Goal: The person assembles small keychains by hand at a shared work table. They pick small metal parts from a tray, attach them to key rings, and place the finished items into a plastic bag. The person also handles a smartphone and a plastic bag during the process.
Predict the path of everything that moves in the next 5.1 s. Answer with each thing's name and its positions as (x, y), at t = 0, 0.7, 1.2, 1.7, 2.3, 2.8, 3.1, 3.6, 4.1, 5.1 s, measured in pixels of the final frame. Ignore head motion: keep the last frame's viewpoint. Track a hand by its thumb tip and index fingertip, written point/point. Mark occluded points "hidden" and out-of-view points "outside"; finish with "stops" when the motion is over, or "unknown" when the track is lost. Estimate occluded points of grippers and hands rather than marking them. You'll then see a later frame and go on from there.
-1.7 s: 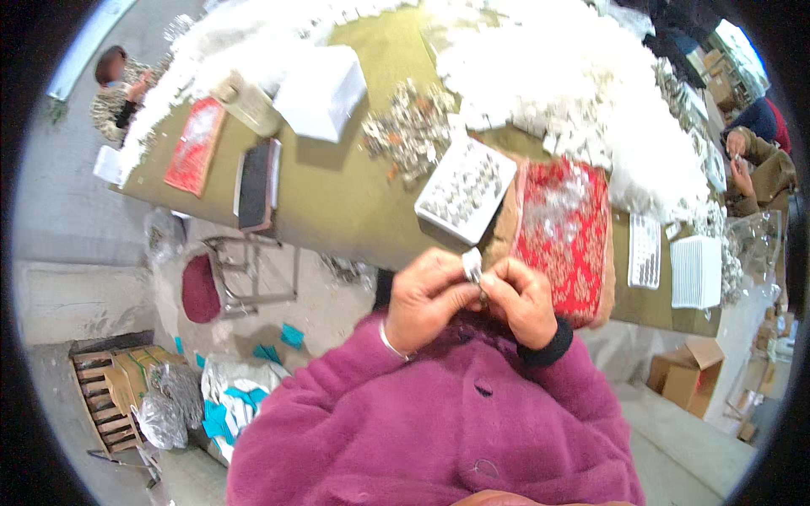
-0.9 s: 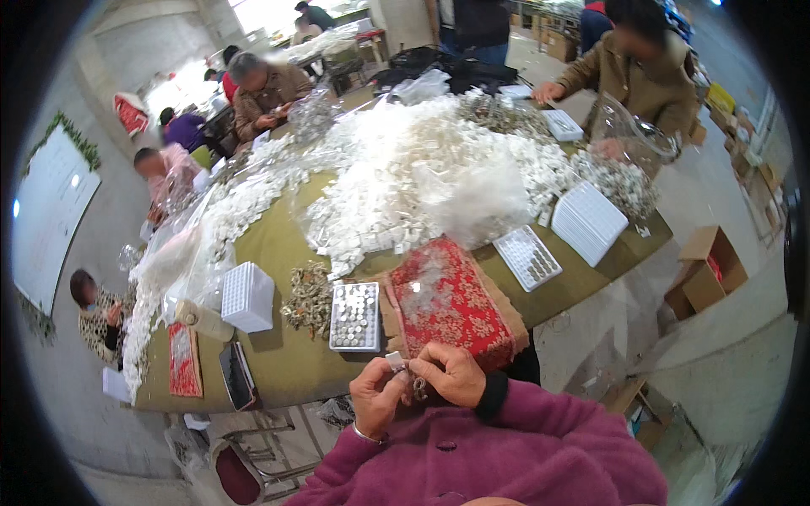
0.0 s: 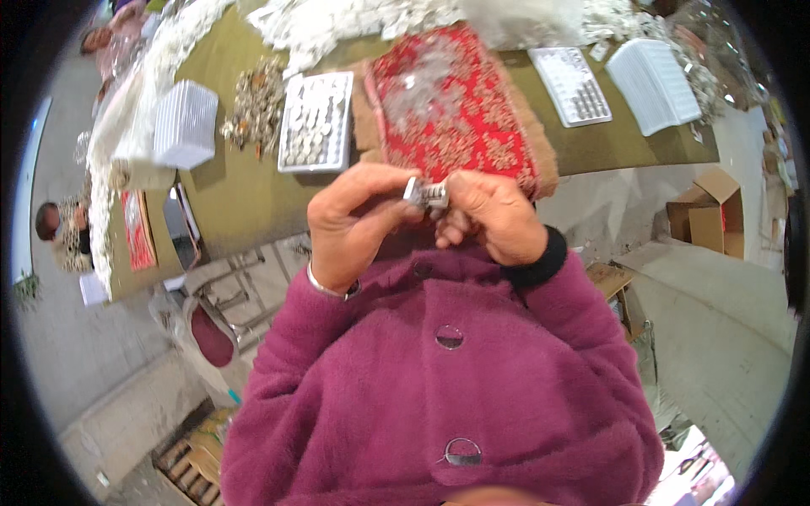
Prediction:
white battery case with LED wire: (423, 194) (419, 190) (410, 188) (407, 192) (407, 207) (405, 208) (399, 207) (349, 195) (237, 15) hidden
left hand: (403, 205)/(406, 177) (422, 202)/(415, 175) (408, 202)/(398, 175) (397, 200)/(398, 176) (386, 208)/(402, 185) (391, 205)/(402, 191) (390, 207)/(400, 191) (346, 200)/(353, 170) (259, 6)/outside (229, 129)/(222, 128)
right hand: (449, 183)/(437, 211) (447, 185)/(446, 179) (445, 140)/(447, 132) (435, 174)/(431, 158) (425, 207)/(425, 194) (426, 205)/(424, 199) (415, 206)/(411, 198) (401, 191)/(400, 176) (403, 175)/(404, 162) (407, 170)/(407, 163)

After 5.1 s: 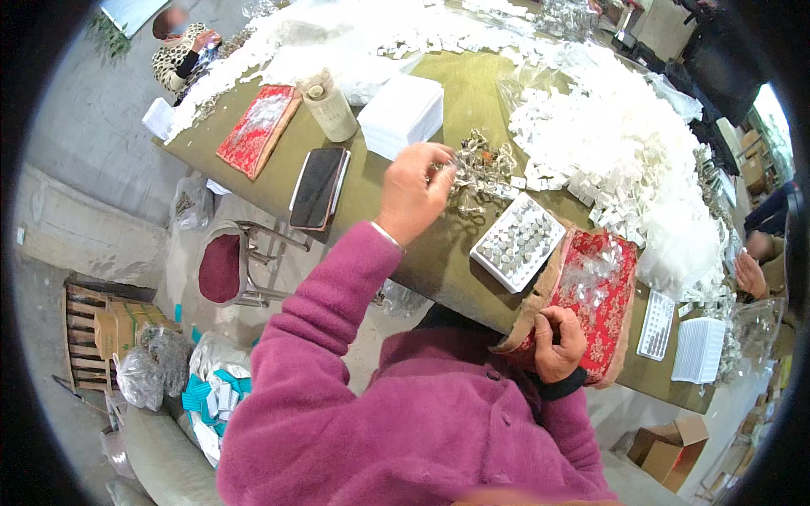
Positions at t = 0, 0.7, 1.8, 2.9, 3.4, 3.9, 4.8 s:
coiled LED wire bundle: hidden (445, 189) (446, 253) (424, 223) (437, 212) (444, 216) (489, 245)
coiled LED wire bundle: hidden hidden (456, 237) hidden (426, 225) (421, 236) (480, 257)
left hand: (452, 171)/(449, 164) (461, 187)/(452, 179) (438, 260)/(437, 243) (415, 225)/(410, 218) (435, 235)/(428, 191) (427, 238)/(425, 227) (467, 260)/(470, 247)
right hand: (540, 318)/(544, 314) (517, 324)/(520, 319) (460, 261)/(456, 249) (438, 247)/(445, 217) (443, 226)/(449, 209) (449, 227)/(454, 202) (496, 260)/(506, 236)

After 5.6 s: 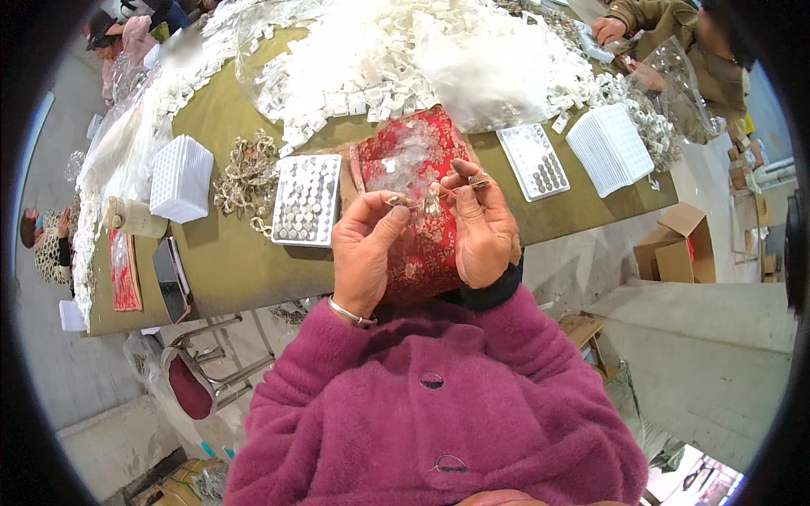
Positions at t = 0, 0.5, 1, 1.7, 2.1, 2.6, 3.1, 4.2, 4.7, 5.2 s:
coiled LED wire bundle: (475, 183) (438, 204) (427, 203) (444, 195) (452, 202) (481, 188) (459, 227) (403, 272) (387, 265) (416, 237)
coiled LED wire bundle: (424, 201) (418, 211) (405, 198) (425, 203) (437, 194) hidden hidden (396, 197) stops
left hand: (403, 209)/(400, 200) (414, 207)/(408, 194) (415, 211)/(404, 185) (422, 212)/(412, 195) (433, 218)/(420, 187) (416, 207)/(404, 170) (424, 226)/(427, 214) (391, 279)/(382, 268) (385, 283)/(378, 268) (286, 165)/(293, 154)
right hand: (447, 194)/(443, 172) (439, 205)/(435, 181) (441, 200)/(443, 177) (449, 202)/(449, 191) (444, 209)/(450, 196) (467, 191)/(475, 179) (442, 220)/(440, 204) (413, 271)/(412, 267) (395, 275)/(386, 255) (420, 237)/(417, 227)

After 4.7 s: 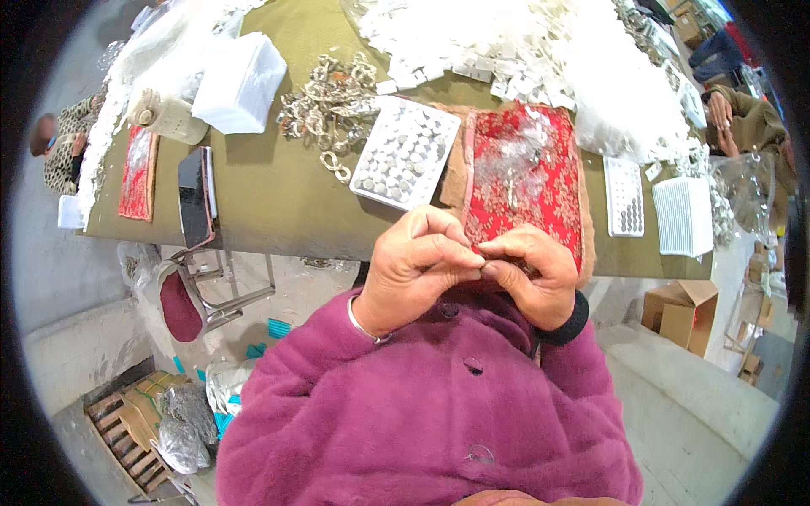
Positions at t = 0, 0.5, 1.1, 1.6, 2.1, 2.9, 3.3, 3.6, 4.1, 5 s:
coiled LED wire bundle: (483, 258) (507, 232) (500, 224) (504, 216) (514, 213) (505, 256) (555, 214) (593, 180) (600, 204) hidden
white plastic battery case: hidden hidden (350, 69) (303, 97) (326, 117) (467, 247) (533, 214) (575, 162) (574, 188) (410, 221)
left hand: (474, 276)/(479, 262) (375, 103)/(386, 94) (348, 77)/(347, 72) (305, 91)/(308, 76) (314, 121)/(324, 109) (484, 257)/(490, 233) (538, 230)/(546, 204) (581, 173)/(585, 154) (579, 196)/(594, 175) (425, 227)/(434, 207)
right hand: (485, 270)/(486, 247) (509, 234)/(513, 225) (505, 229)/(510, 220) (508, 222)/(510, 215) (514, 220)/(515, 213) (508, 267)/(519, 258) (565, 241)/(577, 231) (595, 185)/(602, 178) (590, 193)/(594, 191) (496, 171)/(495, 157)

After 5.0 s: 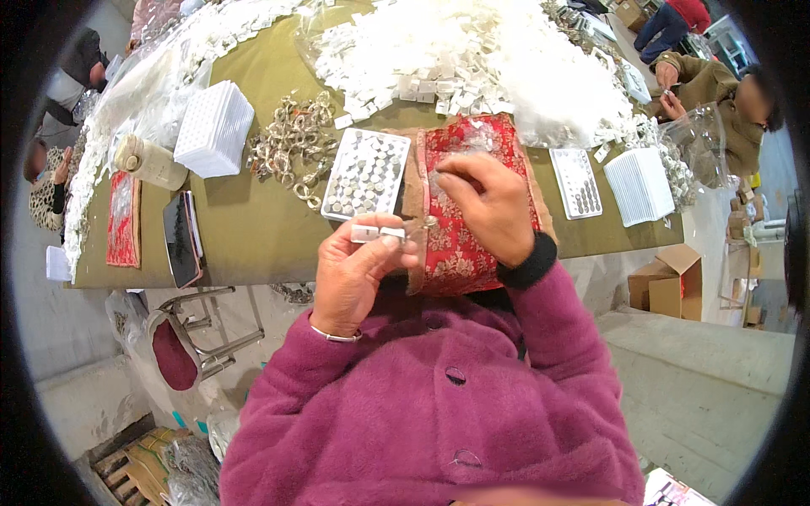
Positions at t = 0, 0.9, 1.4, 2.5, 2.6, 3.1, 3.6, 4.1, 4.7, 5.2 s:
coiled LED wire bundle: hidden (394, 217) (418, 230) (385, 260) (380, 257) (406, 278) (440, 283) (471, 288) (476, 270) (480, 257)
white plastic battery case: (377, 234) (382, 203) (407, 210) (361, 225) (351, 225) (384, 229) (408, 235) (447, 248) (471, 260) (456, 240)
left hand: (391, 237)/(397, 218) (390, 225)/(383, 198) (413, 238)/(414, 209) (355, 236)/(368, 222) (349, 232)/(360, 217) (389, 248)/(380, 221) (421, 268)/(418, 243) (449, 259)/(448, 228) (466, 273)/(472, 249) (455, 252)/(451, 231)
right hand: (446, 178)/(444, 166) (404, 220)/(403, 222) (440, 229)/(439, 216) (389, 190)/(388, 179) (395, 188)/(393, 181) (403, 239)/(405, 242) (440, 239)/(445, 226) (460, 261)/(450, 267) (477, 263)/(473, 272) (494, 214)/(497, 208)

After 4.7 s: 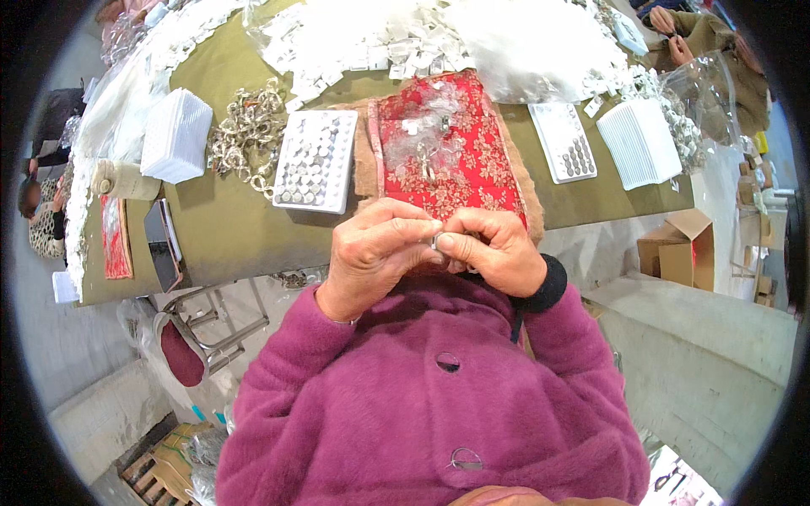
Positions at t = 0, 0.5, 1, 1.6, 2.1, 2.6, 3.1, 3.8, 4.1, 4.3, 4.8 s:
coiled LED wire bundle: (443, 250) (449, 234) (442, 242) (410, 246) (407, 253) (405, 256) (402, 255) (397, 252) (399, 254) hidden hidden
white plastic battery case: (435, 239) (421, 217) (421, 213) (425, 207) (426, 215) (429, 217) (423, 212) (425, 218) (396, 210) (280, 78) outside
left hand: (432, 254)/(434, 227) (420, 230)/(414, 207) (420, 223)/(409, 198) (415, 208)/(423, 186) (405, 214)/(415, 194) (411, 214)/(421, 198) (408, 206)/(420, 189) (418, 215)/(429, 200) (389, 204)/(402, 177) (269, 83)/(280, 62) outside
right hand: (441, 243)/(439, 252) (466, 183)/(468, 176) (464, 186)/(464, 178) (450, 197)/(445, 186) (442, 215)/(437, 202) (449, 207)/(444, 197) (446, 213)/(446, 201) (440, 221)/(440, 210) (454, 134)/(465, 118) (448, 135)/(457, 125) (450, 130)/(452, 110)

